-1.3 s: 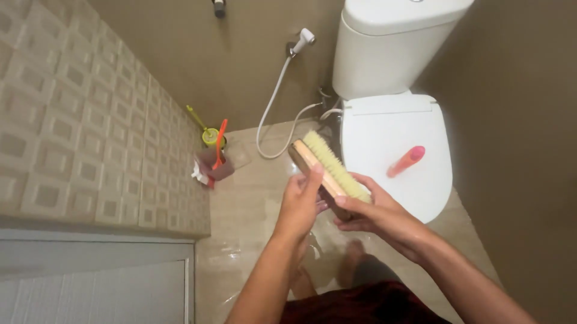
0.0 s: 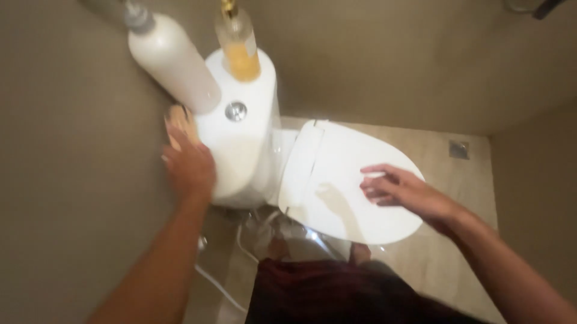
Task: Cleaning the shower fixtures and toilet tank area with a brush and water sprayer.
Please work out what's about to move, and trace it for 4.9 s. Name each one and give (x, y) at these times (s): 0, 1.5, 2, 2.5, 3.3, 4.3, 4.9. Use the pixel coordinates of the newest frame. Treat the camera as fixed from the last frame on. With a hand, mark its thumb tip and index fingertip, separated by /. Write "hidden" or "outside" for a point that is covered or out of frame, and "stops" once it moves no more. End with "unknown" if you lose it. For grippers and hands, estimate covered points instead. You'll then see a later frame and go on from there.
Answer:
wooden scrub brush with yellow bristles: (181, 131) (200, 150) (283, 136) (316, 184) (309, 145) (336, 141) (339, 155)
white handheld bidet sprayer: (212, 227) (212, 227) (212, 227) (209, 224) (244, 212) outside outside
left hand: (203, 146)/(171, 125) (213, 163)/(205, 128) (276, 173)/(249, 131) (208, 233)/(193, 223) (263, 194)/(253, 196) (147, 295)/(177, 293) (48, 312)/(106, 290)
right hand: (367, 172)/(362, 170) (343, 182)/(337, 180) (275, 140)/(281, 148) (304, 176)/(310, 180) (304, 133)/(291, 145) (342, 120)/(320, 134) (346, 135)/(324, 146)

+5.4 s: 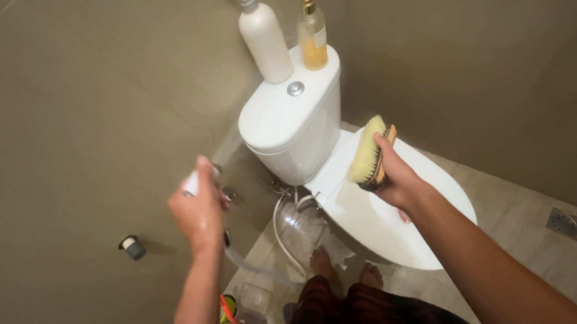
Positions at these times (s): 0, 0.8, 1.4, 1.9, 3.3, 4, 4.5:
wooden scrub brush with yellow bristles: (372, 153) (369, 172) (359, 220) outside (547, 311) outside outside
white handheld bidet sprayer: (203, 187) (248, 233) (287, 264) (282, 271) (406, 286) (418, 274) (446, 279)
left hand: (200, 158)/(216, 182) (256, 212)/(264, 230) (295, 246)/(296, 262) (275, 252)/(284, 273) (429, 283)/(405, 287) (449, 279)/(416, 268) (478, 288)/(440, 273)
right hand: (379, 134)/(362, 148) (368, 156)/(355, 170) (352, 211)/(355, 218) (526, 319)/(539, 322) (537, 313)/(557, 298) outside outside

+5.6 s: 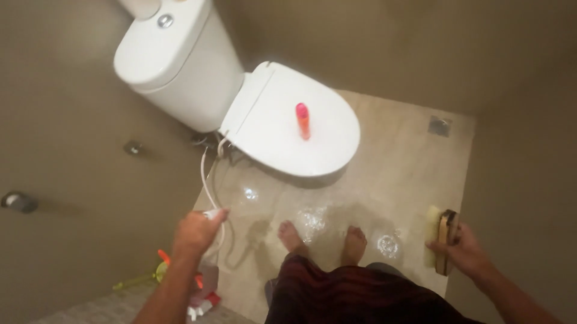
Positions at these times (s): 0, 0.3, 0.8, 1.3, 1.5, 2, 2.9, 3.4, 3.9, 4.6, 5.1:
wooden scrub brush with yellow bristles: (442, 239) (390, 227) (255, 199) (223, 196) (225, 192) (140, 92) (115, 34) (123, 50) (156, 43) (351, 84) outside
white handheld bidet sprayer: (207, 221) (148, 263) (151, 245) (147, 246) (147, 238) (24, 132) (26, 84) (103, 144) (79, 98) hidden hidden
left hand: (227, 211)/(207, 225) (167, 252)/(151, 266) (166, 242)/(160, 246) (161, 237)/(156, 242) (163, 228)/(157, 232) (27, 116)/(47, 127) (39, 83)/(37, 80) (103, 144)/(105, 135) (105, 95)/(106, 86) (333, 35)/(353, 71) (448, 27)/(460, 62)
right hand: (428, 241)/(444, 227) (378, 233)/(397, 212) (249, 211)/(262, 187) (216, 207)/(230, 181) (217, 201)/(231, 176) (127, 104)/(151, 76) (97, 39)/(128, 26) (102, 49)/(140, 43) (134, 38)/(177, 37) (336, 79)/(384, 74) outside

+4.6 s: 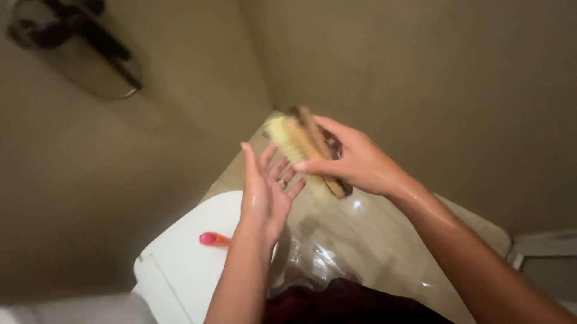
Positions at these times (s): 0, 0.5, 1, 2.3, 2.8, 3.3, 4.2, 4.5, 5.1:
wooden scrub brush with yellow bristles: (307, 153) (298, 10) outside outside outside outside outside outside outside
left hand: (249, 149)/(278, 146) (277, 63)/(304, 66) outside outside outside outside outside outside outside
right hand: (302, 165)/(307, 123) (292, 21)/outside outside/(195, 5) outside outside outside outside outside outside

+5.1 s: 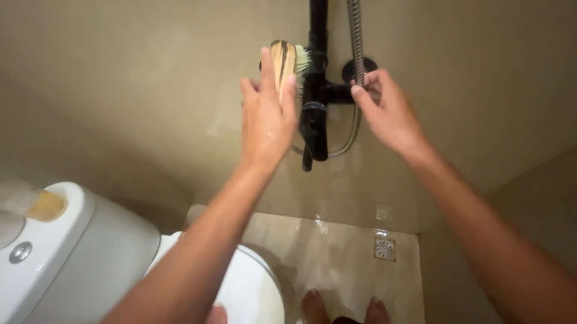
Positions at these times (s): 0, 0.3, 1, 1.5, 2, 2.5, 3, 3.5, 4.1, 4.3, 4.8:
wooden scrub brush with yellow bristles: (285, 76) (289, 77) (298, 56) (255, 92) (265, 89) (253, 134) (294, 113) (296, 146) outside outside outside
left hand: (288, 70)/(258, 38) (293, 82)/(265, 52) (300, 58)/(276, 25) (260, 66)/(237, 53) (254, 77)/(241, 74) (251, 106)/(231, 91) (301, 114)/(271, 94) (303, 143)/(283, 118) outside outside outside
right hand: (355, 88)/(362, 86) (355, 85)/(362, 83) (359, 85)/(369, 81) (361, 86)/(368, 81) (363, 84)/(369, 81) (360, 84)/(367, 80) (359, 83)/(366, 80) (359, 83)/(366, 78) (346, 210)/(350, 202) (301, 323)/(301, 306) outside

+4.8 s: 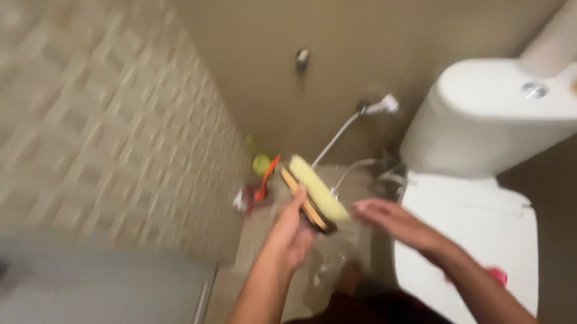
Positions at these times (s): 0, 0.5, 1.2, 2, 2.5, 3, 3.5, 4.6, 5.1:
wooden scrub brush with yellow bristles: (312, 194) (386, 101) (378, 155) (405, 294) outside outside outside outside outside
white handheld bidet sprayer: (381, 106) (381, 106) (353, 95) (388, 212) (467, 323) outside outside outside outside
left hand: (298, 190)/(314, 188) (371, 99)/(373, 106) (349, 110)/(348, 106) (376, 221)/(381, 217) outside/(441, 317) outside outside outside outside
right hand: (369, 211)/(359, 210) (389, 109)/(403, 114) (376, 152)/(381, 172) (398, 316)/(384, 292) outside outside outside outside outside

